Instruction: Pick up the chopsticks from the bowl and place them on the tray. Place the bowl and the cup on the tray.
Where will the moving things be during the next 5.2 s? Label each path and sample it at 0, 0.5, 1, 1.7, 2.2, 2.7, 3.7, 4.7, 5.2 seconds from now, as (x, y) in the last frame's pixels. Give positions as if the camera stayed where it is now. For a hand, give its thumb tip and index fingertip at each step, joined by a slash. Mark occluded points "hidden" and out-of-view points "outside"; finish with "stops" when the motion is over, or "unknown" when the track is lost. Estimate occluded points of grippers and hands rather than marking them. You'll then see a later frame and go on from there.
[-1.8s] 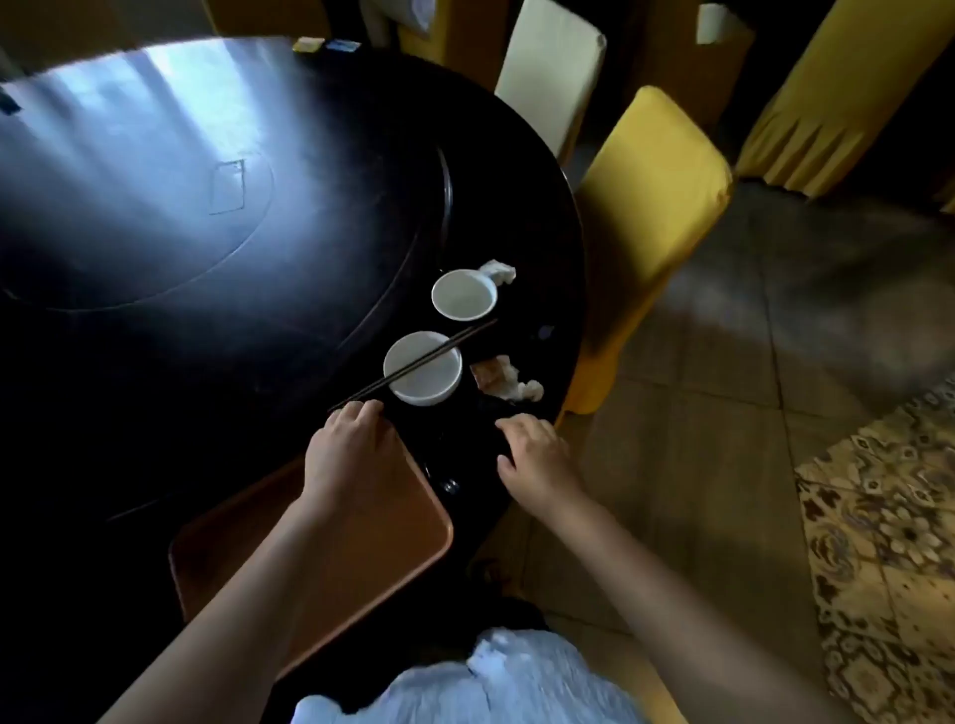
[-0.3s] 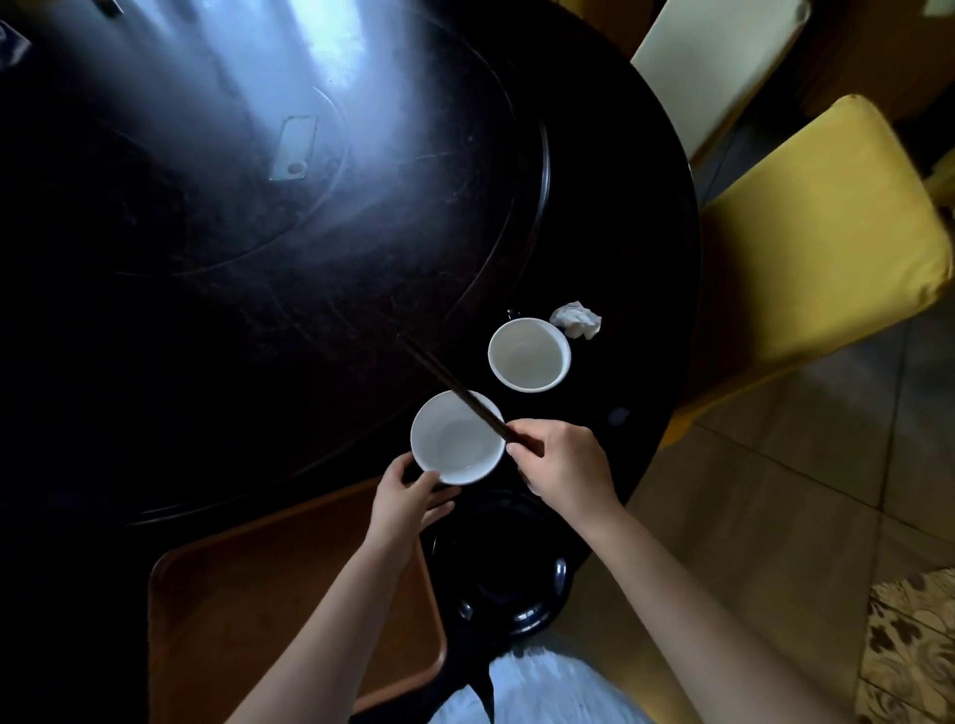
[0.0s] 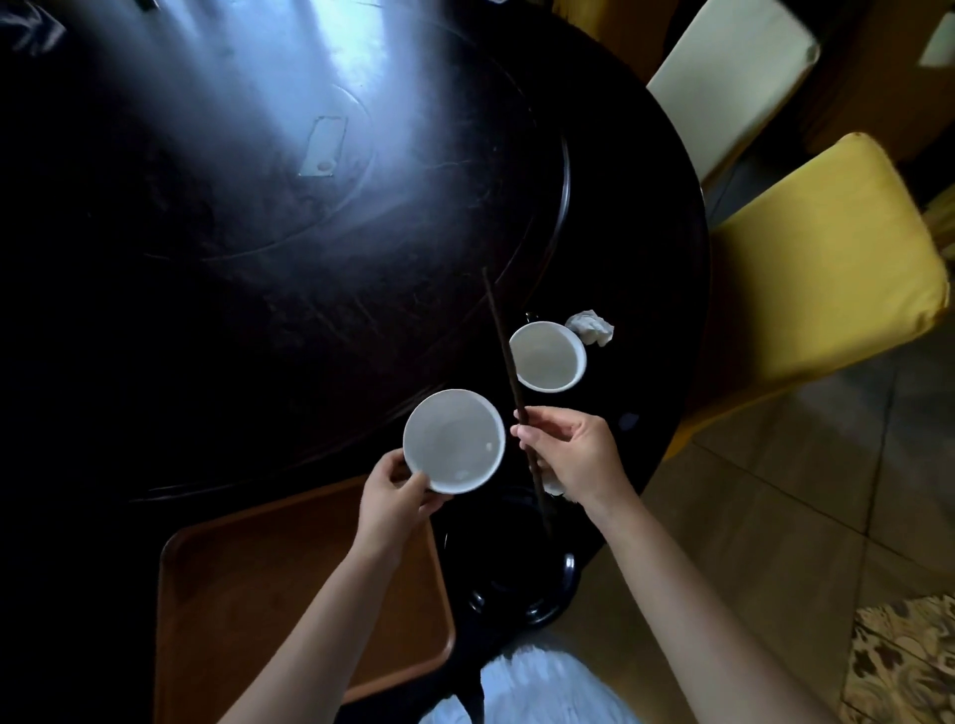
white bowl: (454, 440) (236, 574) (217, 584) (212, 591) (215, 568) stops
dark wooden chopsticks: (516, 396) (330, 411) (260, 506) (303, 511) stops
black cup with white inside: (546, 357) (546, 357) (546, 357) (546, 357) (546, 357) (546, 357) (546, 356) (425, 488) (374, 548)
black saucer: (507, 564) (507, 564) (507, 564) (507, 564) (507, 564) (507, 564) (511, 555) (400, 567) (373, 581)
left hand: (427, 474)/(423, 456) (209, 622)/(215, 587) (177, 631)/(185, 589) (173, 637)/(178, 595) (170, 607)/(180, 574) (204, 622)/(227, 625) (474, 512)/(475, 499) (353, 579)/(353, 567) (324, 594)/(321, 581)
right hand: (516, 428)/(511, 414) (340, 455)/(335, 436) (312, 506)/(302, 494) (349, 565)/(349, 522) (332, 557)/(360, 514) (352, 552)/(362, 504) (568, 411)/(560, 405) (455, 523)/(446, 524) (408, 573)/(402, 571)

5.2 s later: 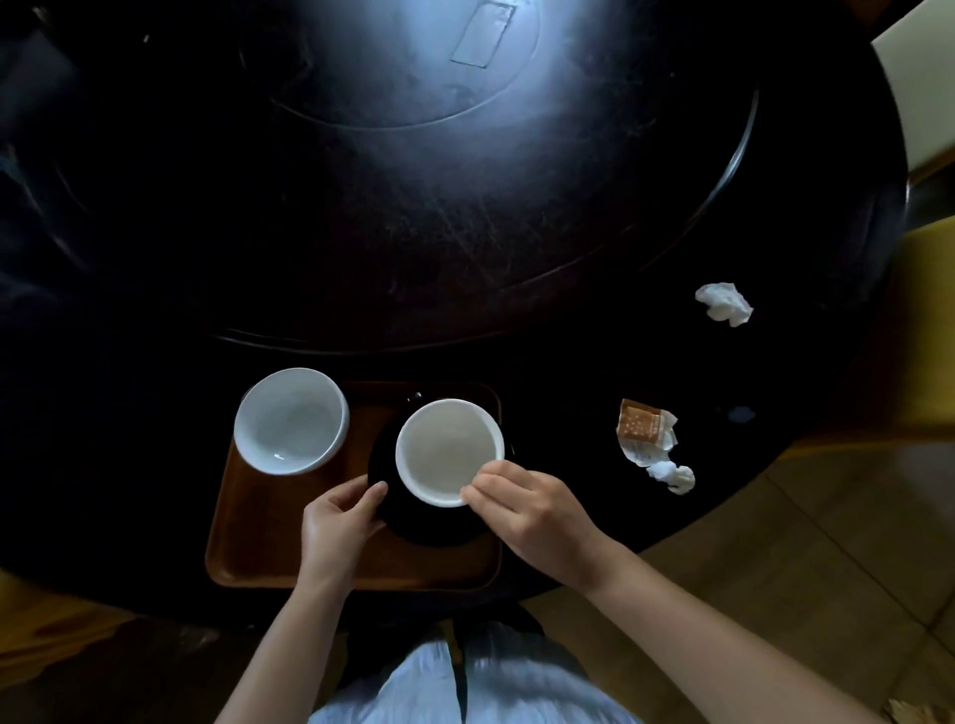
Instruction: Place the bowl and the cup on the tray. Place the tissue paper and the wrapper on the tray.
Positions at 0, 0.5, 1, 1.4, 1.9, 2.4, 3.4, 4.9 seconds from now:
black cup with white inside: (449, 452) (433, 462) (425, 451) (423, 440) stops
black saucer: (436, 485) (429, 482) (424, 472) (424, 463) stops
torn brown and white wrapper: (645, 428) (645, 428) (645, 428) (645, 428) (645, 428) (654, 431) (656, 414) (618, 402)
small twisted white tissue: (671, 476) (671, 476) (671, 476) (671, 476) (671, 476) (660, 468) (673, 416) (627, 409)
left hand: (384, 482)/(384, 469) (389, 524)/(399, 520) (378, 503)/(372, 482) (372, 485)/(365, 464) (483, 537)/(503, 539) (637, 467)/(662, 426) (659, 435)/(668, 428) (617, 408)/(622, 408)
right hand: (478, 488)/(471, 485) (474, 505)/(468, 482) (464, 495)/(465, 475) (466, 479)/(465, 460) (577, 490)/(571, 461) (671, 488)/(669, 466) (674, 429)/(683, 409) (727, 309)/(717, 311)

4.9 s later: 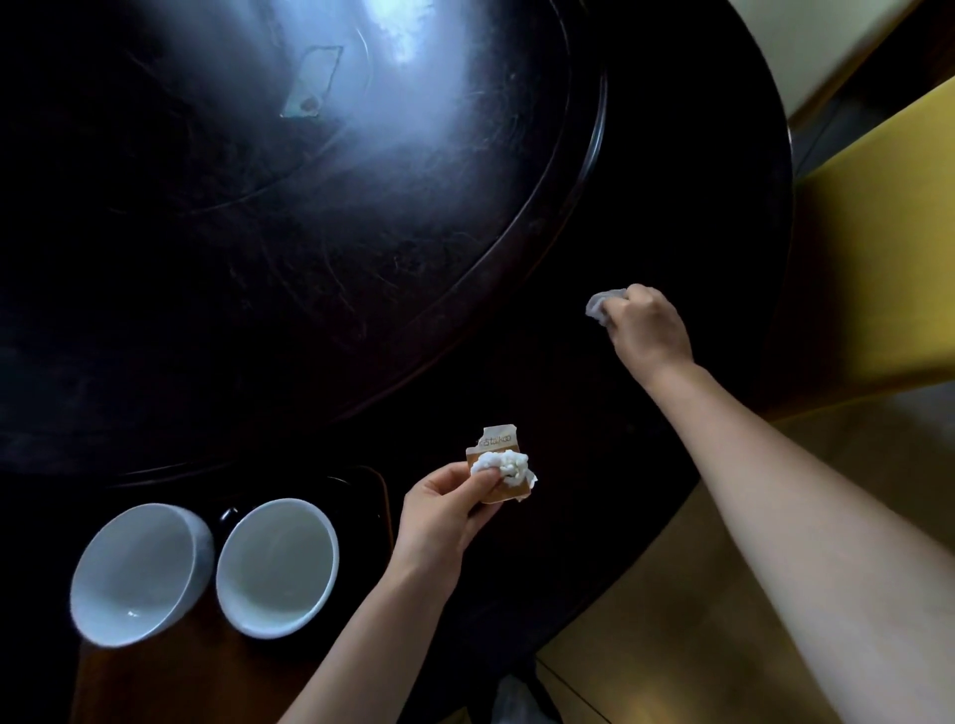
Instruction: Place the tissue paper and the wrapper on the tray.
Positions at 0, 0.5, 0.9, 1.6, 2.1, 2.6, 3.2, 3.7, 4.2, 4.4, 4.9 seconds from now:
torn brown and white wrapper: (497, 460) (426, 507) (199, 678) (179, 682) (172, 663) (175, 663) (185, 664) stops
small twisted white tissue: (506, 467) (432, 516) (211, 690) (199, 700) hidden hidden (178, 714) stops
crumpled white tissue: (606, 306) (517, 455) (334, 653) (291, 696) (280, 708) (295, 698) (562, 650) (698, 401) (652, 413) (649, 506) (646, 362)
left hand: (495, 468)/(500, 468) (426, 518)/(429, 515) (202, 702)/(180, 710) outside/(181, 690) outside/(244, 682) outside/(252, 687) (485, 639)/(474, 557) (511, 532)/(481, 474) stops
right hand: (616, 312)/(608, 316) (521, 483)/(520, 457) (339, 679)/(338, 653) outside/(298, 702) outside/(281, 702) (306, 721)/(292, 715) (568, 669)/(562, 642) (705, 416)/(704, 402) (667, 422)/(657, 423) (663, 514)/(651, 515) (667, 371)/(654, 360)

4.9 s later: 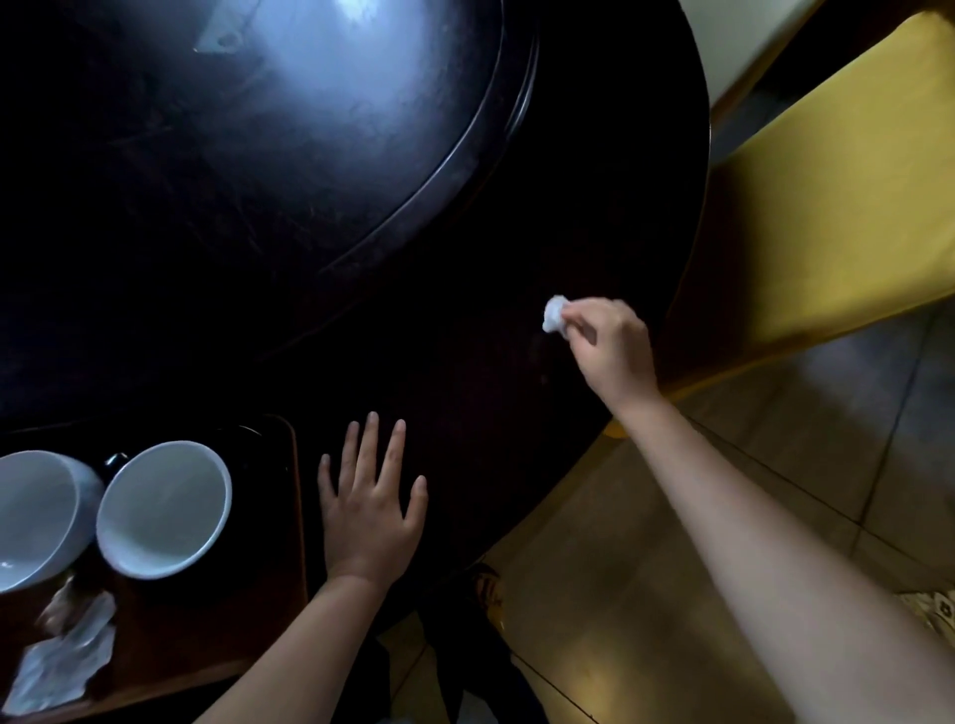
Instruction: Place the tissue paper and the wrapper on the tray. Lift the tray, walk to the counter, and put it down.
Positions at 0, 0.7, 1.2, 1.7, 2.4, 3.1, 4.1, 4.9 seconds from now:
brown rectangular tray: (142, 582) (142, 582) (142, 582) (142, 582) (142, 582) (142, 582) (140, 573) (116, 616)
white bowl: (39, 519) (39, 519) (39, 519) (39, 519) (39, 519) (39, 519) (35, 510) (20, 498)
black cup with white inside: (164, 509) (164, 509) (164, 509) (164, 509) (164, 509) (164, 509) (198, 494) (208, 561)
black saucer: (182, 528) (182, 528) (182, 528) (182, 528) (182, 528) (182, 528) (214, 516) (218, 586)
torn brown and white wrapper: (67, 615) (67, 615) (67, 615) (67, 615) (67, 615) (67, 615) (68, 613) (16, 643)
small twisted white tissue: (60, 670) (60, 670) (60, 670) (60, 670) (60, 670) (60, 670) (69, 665) outside
crumpled white tissue: (557, 315) (525, 463) (522, 530) (418, 582) (187, 631) (166, 647) (181, 635) outside
left hand: (421, 475)/(396, 422) (420, 476)/(397, 423) (423, 479)/(395, 422) (431, 601)/(424, 525) (180, 671)/(185, 641) (78, 685)/(124, 646) outside outside
right hand: (576, 323)/(565, 313) (537, 474)/(521, 465) (528, 544)/(518, 528) (422, 591)/(427, 563) (348, 599)/(365, 529) (354, 610)/(365, 545) (303, 537)/(294, 531) (312, 648)/(278, 638)

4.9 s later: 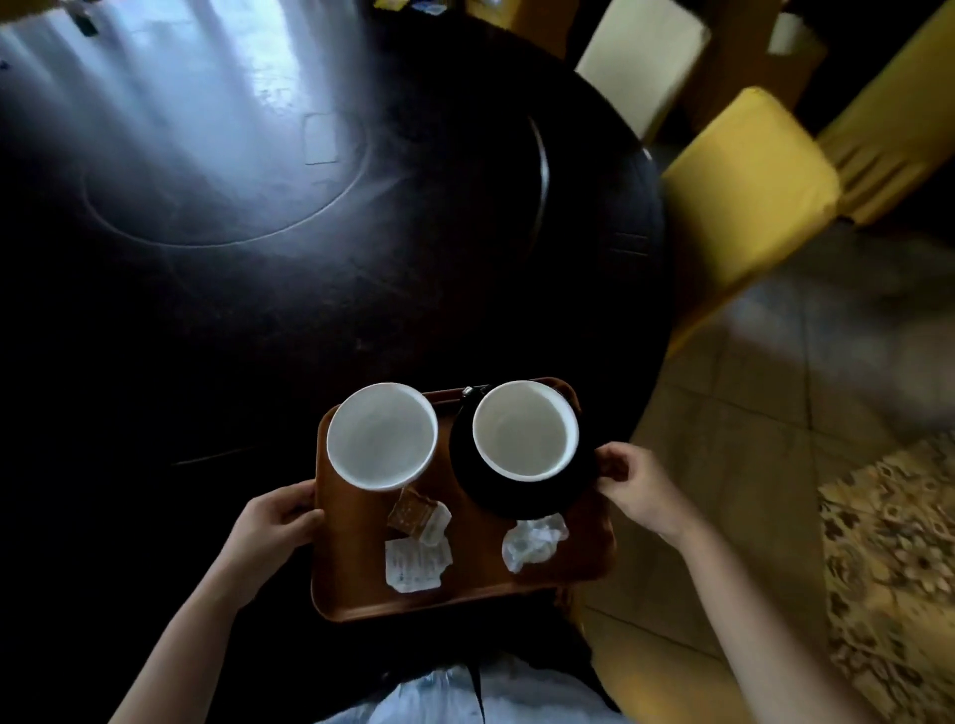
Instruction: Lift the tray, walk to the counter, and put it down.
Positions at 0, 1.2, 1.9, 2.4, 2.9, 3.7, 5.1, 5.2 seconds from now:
brown rectangular tray: (460, 499) outside hidden hidden hidden hidden hidden hidden
white bowl: (382, 436) outside hidden hidden hidden hidden hidden hidden
black cup with white inside: (525, 431) outside hidden hidden hidden hidden hidden hidden
black saucer: (521, 458) outside hidden hidden hidden hidden hidden hidden
torn brown and white wrapper: (418, 519) outside hidden hidden hidden hidden hidden hidden
small twisted white tissue: (416, 564) outside outside hidden hidden hidden hidden hidden
crumpled white tissue: (534, 542) outside hidden hidden hidden hidden hidden hidden
left hand: (327, 513)/(340, 483) outside outside unknown
right hand: (589, 479)/(580, 463) outside unknown

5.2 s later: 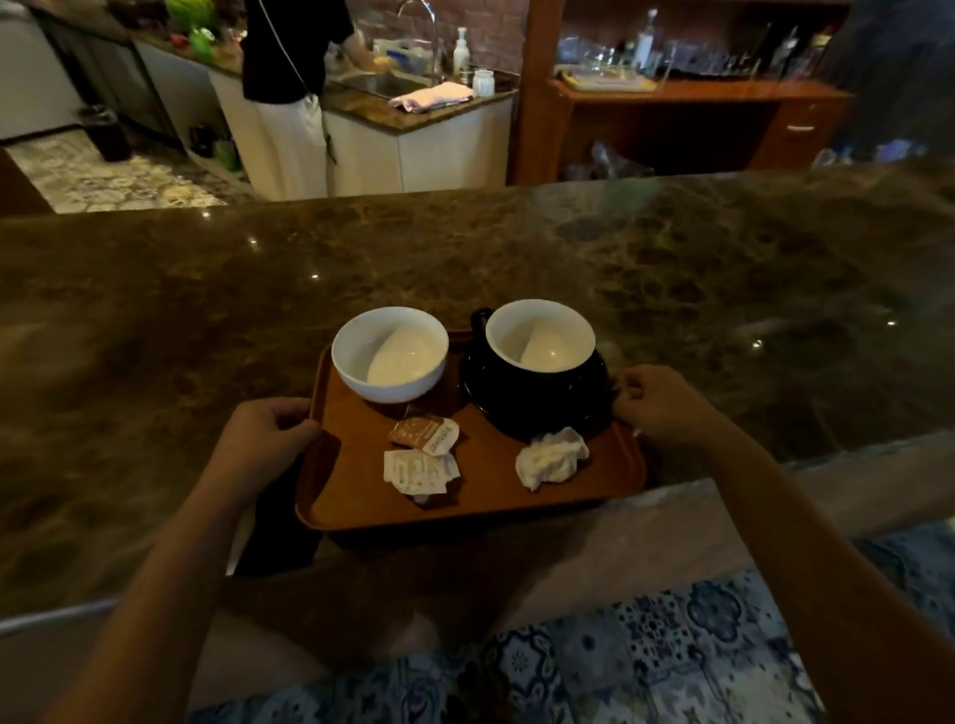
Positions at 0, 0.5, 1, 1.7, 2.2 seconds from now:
brown rectangular tray: (469, 428) (467, 407) (463, 389) (446, 311) (445, 311)
white bowl: (389, 354) (391, 338) (391, 326) (385, 261) (382, 262)
black cup with white inside: (539, 346) (526, 330) (520, 315) (493, 251) (491, 250)
black saucer: (534, 384) (526, 363) (520, 347) (495, 279) (492, 278)
torn brown and white wrapper: (424, 437) (425, 420) (423, 403) (412, 324) (411, 320)
small twisted white tissue: (419, 473) (422, 456) (419, 435) (409, 347) (411, 341)
crumpled white tissue: (551, 458) (540, 434) (534, 413) (505, 330) (506, 327)
left hand: (324, 413)/(335, 403) (327, 405)/(330, 392) (321, 405)/(324, 382) (325, 320)/(322, 309) (317, 338)/(320, 330)
right hand: (619, 406)/(622, 419) (602, 380)/(601, 381) (605, 361)/(580, 357) (568, 296)/(555, 306) (566, 305)/(563, 309)

